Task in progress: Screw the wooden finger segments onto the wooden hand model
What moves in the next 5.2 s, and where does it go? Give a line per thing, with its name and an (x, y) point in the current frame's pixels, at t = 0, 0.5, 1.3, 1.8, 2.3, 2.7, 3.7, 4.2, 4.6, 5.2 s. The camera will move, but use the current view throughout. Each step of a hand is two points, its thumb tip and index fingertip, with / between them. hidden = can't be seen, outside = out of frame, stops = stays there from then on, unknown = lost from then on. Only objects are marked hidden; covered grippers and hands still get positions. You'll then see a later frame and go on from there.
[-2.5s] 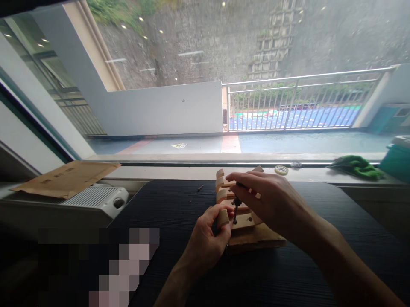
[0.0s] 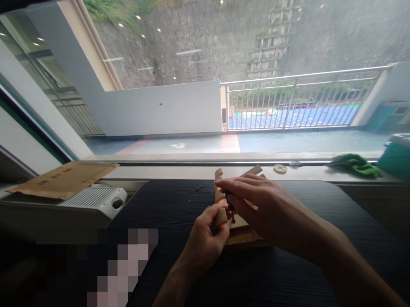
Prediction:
black-handled screwdriver: (230, 203) (233, 200) (230, 203) (236, 197) (237, 197) (235, 199) stops
right hand: (236, 199)/(216, 187) (237, 192)/(219, 181) (235, 198)/(216, 185) (239, 188)/(225, 177) (242, 184)/(232, 180) (236, 191)/(226, 183) (233, 185)/(230, 184) (235, 187)/(227, 181) (230, 188)/(231, 187) (230, 187)/(234, 189)

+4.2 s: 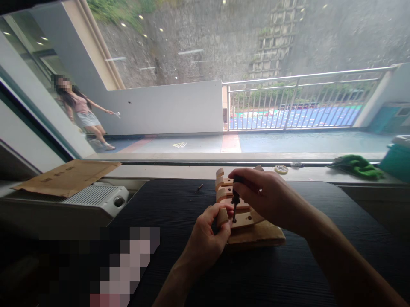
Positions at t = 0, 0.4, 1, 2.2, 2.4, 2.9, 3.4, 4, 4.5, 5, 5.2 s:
right hand: (236, 186)/(229, 181) (232, 187)/(233, 187) (231, 187)/(235, 189) (236, 189)/(223, 178) (236, 188)/(224, 174) (234, 185)/(226, 176) (236, 189)/(221, 177) (237, 190)/(223, 179) (234, 194)/(220, 182) (237, 191)/(222, 176) (237, 189)/(223, 175)

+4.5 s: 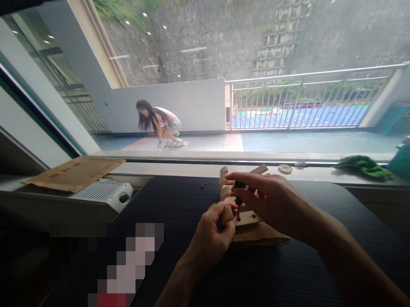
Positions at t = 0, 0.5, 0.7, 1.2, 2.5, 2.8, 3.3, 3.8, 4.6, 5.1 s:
left hand: (235, 219)/(239, 207) (235, 218)/(239, 208) (234, 220)/(239, 209) (236, 219)/(240, 208) (236, 218)/(240, 207) (236, 218)/(240, 209) (236, 218)/(240, 209) (235, 218)/(240, 208) (238, 227)/(238, 203) (232, 224)/(233, 201)
right hand: (240, 192)/(225, 180) (242, 189)/(227, 174) (243, 187)/(229, 173) (243, 194)/(225, 179) (243, 193)/(225, 182) (243, 186)/(232, 172) (243, 187)/(230, 175) (247, 188)/(231, 176) (244, 182)/(233, 177) (246, 189)/(241, 191)

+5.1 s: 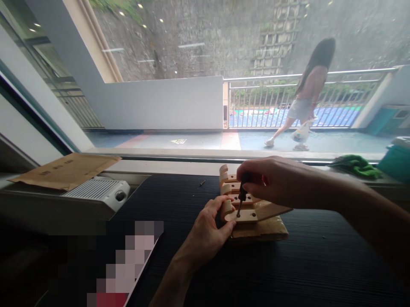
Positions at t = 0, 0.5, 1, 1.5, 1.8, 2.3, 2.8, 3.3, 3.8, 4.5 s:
black-handled screwdriver: (243, 194) (242, 196) (244, 194) (244, 195) (244, 196) (244, 198) (241, 197) (240, 198) (240, 196) (257, 205)
right hand: (248, 186)/(242, 188) (247, 189)/(244, 192) (245, 186)/(243, 189) (247, 187)/(246, 192) (249, 192)/(242, 193) (247, 190)/(244, 194) (241, 192)/(244, 195) (241, 191)/(246, 196) (238, 189)/(242, 191) (264, 202)/(272, 211)

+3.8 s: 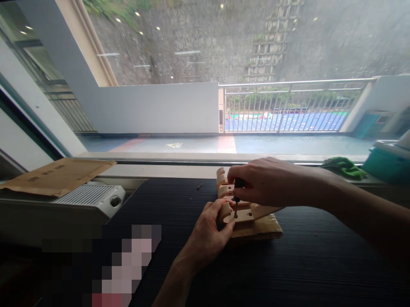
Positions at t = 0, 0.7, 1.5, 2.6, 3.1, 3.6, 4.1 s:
black-handled screwdriver: (237, 196) (253, 204) (250, 206) (255, 215) (254, 214) (254, 216) (254, 221)
right hand: (235, 190)/(238, 192) (259, 201)/(267, 210) (245, 214)/(255, 209) (259, 219)/(262, 225) (254, 215)/(263, 220) (255, 218)/(264, 223) (260, 223)/(265, 229)

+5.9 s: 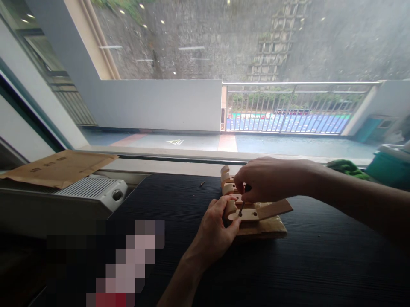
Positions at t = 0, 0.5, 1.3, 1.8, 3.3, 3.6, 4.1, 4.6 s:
right hand: (244, 199)/(252, 200) (248, 192)/(257, 197) (244, 197)/(250, 199) (245, 192)/(246, 194) (244, 192)/(241, 193) (243, 190)/(239, 188) (242, 186)/(244, 187) (241, 185)/(242, 184)

